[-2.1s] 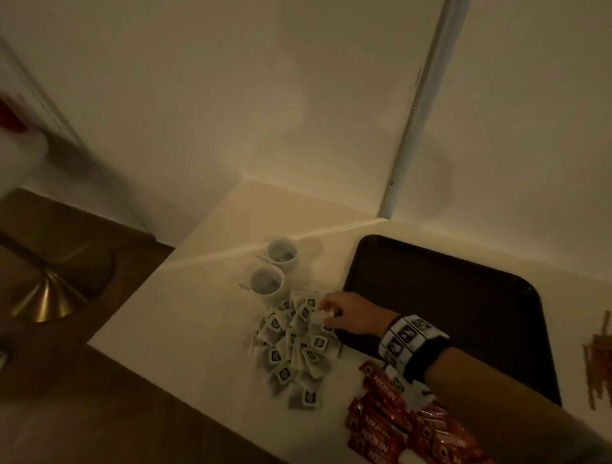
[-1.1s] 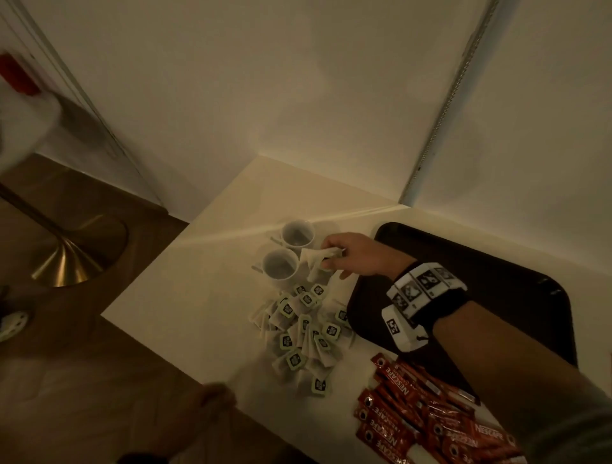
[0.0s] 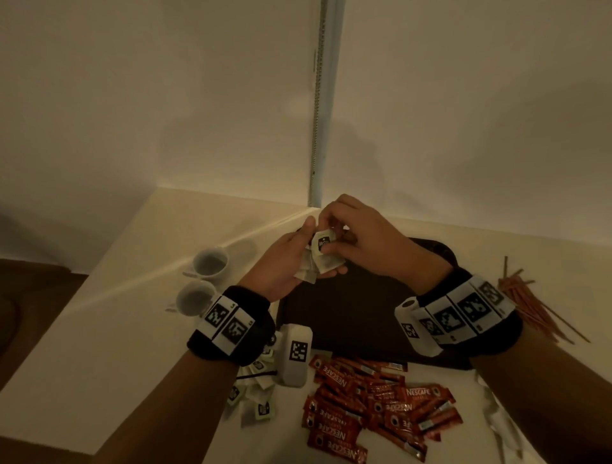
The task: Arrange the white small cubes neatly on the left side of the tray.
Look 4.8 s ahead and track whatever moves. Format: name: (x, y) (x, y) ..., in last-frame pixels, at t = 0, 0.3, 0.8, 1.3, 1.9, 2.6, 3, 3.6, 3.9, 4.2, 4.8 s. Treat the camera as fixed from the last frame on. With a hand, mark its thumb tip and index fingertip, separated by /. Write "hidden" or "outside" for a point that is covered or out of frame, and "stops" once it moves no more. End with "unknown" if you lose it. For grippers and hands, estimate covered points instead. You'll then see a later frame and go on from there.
white tea bag with green tag: (326, 251) (331, 229) (339, 221) (328, 215) (311, 233) (309, 234) (308, 227) stops
white tea bag with green tag: (307, 268) (296, 245) (316, 245) (303, 240) (260, 234) (245, 232) (260, 231) (300, 195) (302, 189) (308, 191) (320, 211)
white tea bag with green tag: hidden hidden hidden hidden hidden hidden hidden (285, 216) (293, 212) (289, 212) (272, 222)
left hand: (313, 217)/(344, 235) (306, 212)/(320, 223) (351, 240)/(351, 232) (336, 230)/(332, 223) (248, 205)/(272, 218) (225, 205)/(262, 218) (241, 202)/(277, 217) (306, 199)/(307, 193) (317, 195)/(318, 193) (311, 199)/(310, 196) (268, 192)/(280, 200)
right hand: (320, 246)/(321, 229) (330, 213)/(327, 205) (320, 197)/(333, 199) (328, 194)/(328, 201) (315, 223)/(311, 222) (312, 223)/(314, 224) (303, 198)/(301, 198) (292, 180)/(295, 180) (294, 169)/(304, 178) (303, 174)/(306, 166) (321, 198)/(318, 193)

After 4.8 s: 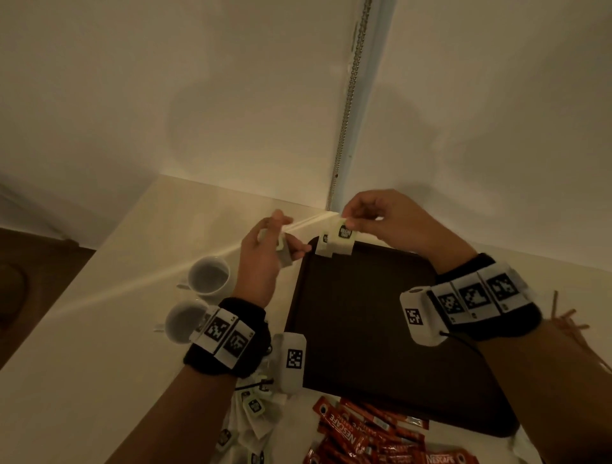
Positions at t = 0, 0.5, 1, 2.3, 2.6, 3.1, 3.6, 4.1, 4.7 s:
white tea bag with green tag: (341, 237) (343, 258) (342, 248) stops
white tea bag with green tag: (282, 249) (266, 242) (272, 240) (326, 214) (328, 213) (331, 204) (361, 252) stops
left hand: (279, 211)/(294, 220) (241, 203)/(281, 214) (239, 204)/(289, 218) (349, 229)/(353, 216) (341, 217)/(351, 206) (339, 219)/(342, 207) (288, 273)/(296, 267) (217, 360)/(229, 353) (194, 379)/(206, 376)
right hand: (345, 223)/(342, 218) (348, 248)/(350, 248) (347, 237)/(347, 237) (315, 182)/(327, 187) (316, 185)/(326, 189) (337, 183)/(338, 180) (369, 243)/(364, 239) (368, 242)/(367, 241) (291, 282)/(291, 274)

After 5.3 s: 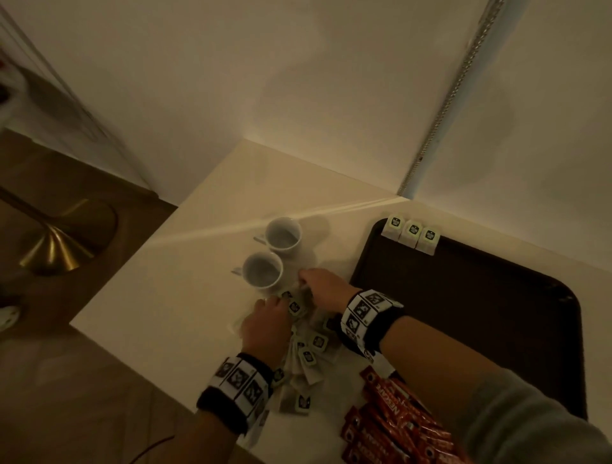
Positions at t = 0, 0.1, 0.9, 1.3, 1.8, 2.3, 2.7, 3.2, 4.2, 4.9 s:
white tea bag with green tag: hidden hidden hidden (322, 323) (332, 268) (393, 213) (411, 220) (413, 217) (416, 203) (395, 242)
white tea bag with green tag: hidden hidden (294, 263) (267, 263) (294, 260) (352, 238) (385, 244) (378, 234) (373, 225) (341, 219)
left hand: (287, 312)/(287, 298) (288, 311)/(289, 296) (296, 248)/(309, 240) (262, 231)/(272, 248) (322, 254)/(321, 257) (382, 227)/(386, 217) (416, 236)/(425, 236) (420, 235)/(417, 218) (411, 229)/(406, 205) (331, 189)/(357, 203)
right hand: (310, 294)/(304, 287) (310, 291)/(305, 286) (302, 248)/(302, 252) (317, 323)/(317, 304) (317, 254)/(318, 245) (387, 188)/(392, 190) (390, 185)/(415, 201) (400, 196)/(413, 200) (416, 192)/(416, 186) (401, 233)/(396, 228)

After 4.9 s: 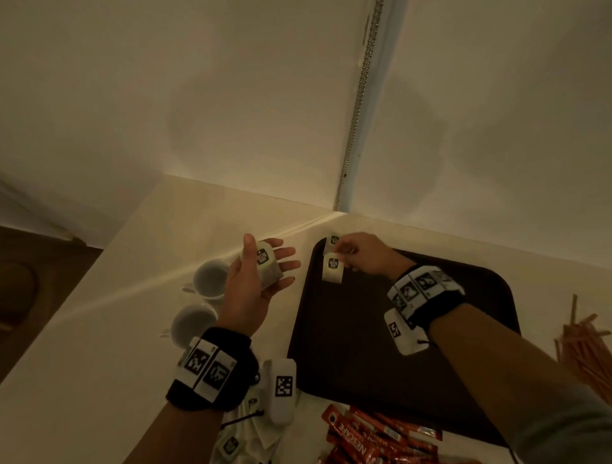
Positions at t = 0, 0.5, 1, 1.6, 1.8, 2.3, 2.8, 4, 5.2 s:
white tea bag with green tag: (266, 263) (261, 266) (283, 262) (310, 235) (315, 233) (311, 227) (349, 265) (347, 259) (347, 259)
white tea bag with green tag: hidden hidden hidden (287, 253) (295, 254) (283, 251) (273, 255) (290, 225) (313, 217)
left hand: (247, 234)/(281, 241) (233, 235)/(280, 246) (255, 229)/(305, 245) (317, 246)/(320, 234) (317, 245)/(327, 236) (311, 238)/(313, 230) (265, 228)/(291, 233) (305, 224)/(309, 213) (322, 221)/(330, 208)
right hand: (339, 255)/(334, 251) (335, 246)/(337, 244) (289, 246)/(289, 232) (287, 212)/(293, 209) (291, 209)/(299, 207) (305, 211)/(313, 207) (355, 256)/(351, 251) (287, 211)/(289, 210) (308, 192)/(309, 190)

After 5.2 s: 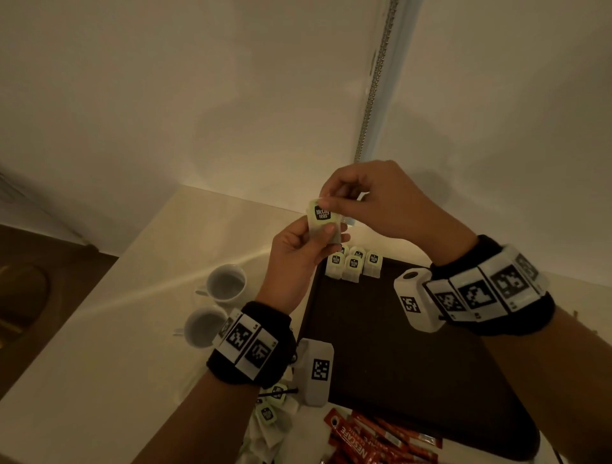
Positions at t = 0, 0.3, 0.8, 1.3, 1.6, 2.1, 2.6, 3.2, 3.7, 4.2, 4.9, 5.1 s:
white tea bag with green tag: (324, 221) (331, 216) (371, 272) stops
white tea bag with green tag: hidden hidden hidden hidden hidden hidden (263, 406) (300, 295) (311, 274) (319, 270) (317, 261) (321, 260)
left hand: (331, 228)/(338, 216) (334, 231)/(343, 223) (281, 291)/(283, 282) (205, 366)/(219, 358) (192, 384)/(203, 378) (199, 418)/(209, 412) (227, 405)/(228, 398) (284, 284)/(316, 289) (300, 281)/(311, 266) (307, 278)/(322, 267) (312, 275)/(318, 266) (312, 271)/(314, 253)
right hand: (319, 201)/(320, 199) (334, 196)/(334, 197) (376, 262)/(373, 258) (377, 264)/(379, 263) (368, 259)/(373, 254) (255, 441)/(245, 385) (254, 428)/(255, 401) (291, 298)/(285, 279) (289, 264)/(298, 253) (294, 242)/(340, 260) (301, 230)/(338, 249) (314, 245)/(314, 246)

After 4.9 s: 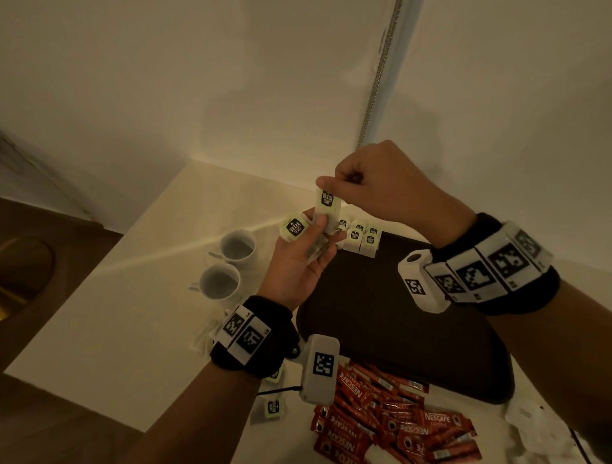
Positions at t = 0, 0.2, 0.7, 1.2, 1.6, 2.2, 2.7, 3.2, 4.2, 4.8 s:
white tea bag with green tag: (327, 208) (330, 208) (340, 205) (336, 252) (334, 246) (336, 237) stops
white tea bag with green tag: (295, 230) (296, 229) (309, 231) (284, 220) (286, 227) (302, 227) (321, 178) (318, 174) (342, 185) (353, 250)
white tea bag with green tag: hidden hidden hidden hidden hidden hidden (301, 207) (297, 203) (296, 220) (288, 220)
left hand: (323, 217)/(328, 211) (323, 216)/(324, 203) (338, 223)/(340, 218) (267, 193)/(300, 200) (266, 201)/(300, 208) (281, 195)/(318, 207) (327, 199)/(329, 190) (322, 192)/(324, 183) (286, 180)/(310, 186) (271, 187)/(307, 192)
right hand: (316, 176)/(346, 196) (326, 191)/(325, 193) (341, 188)/(340, 189) (342, 243)/(341, 241) (340, 236)/(341, 235) (314, 204)/(313, 200) (315, 158)/(319, 160) (311, 151)/(317, 156) (350, 173)/(346, 167) (360, 240)/(359, 240)

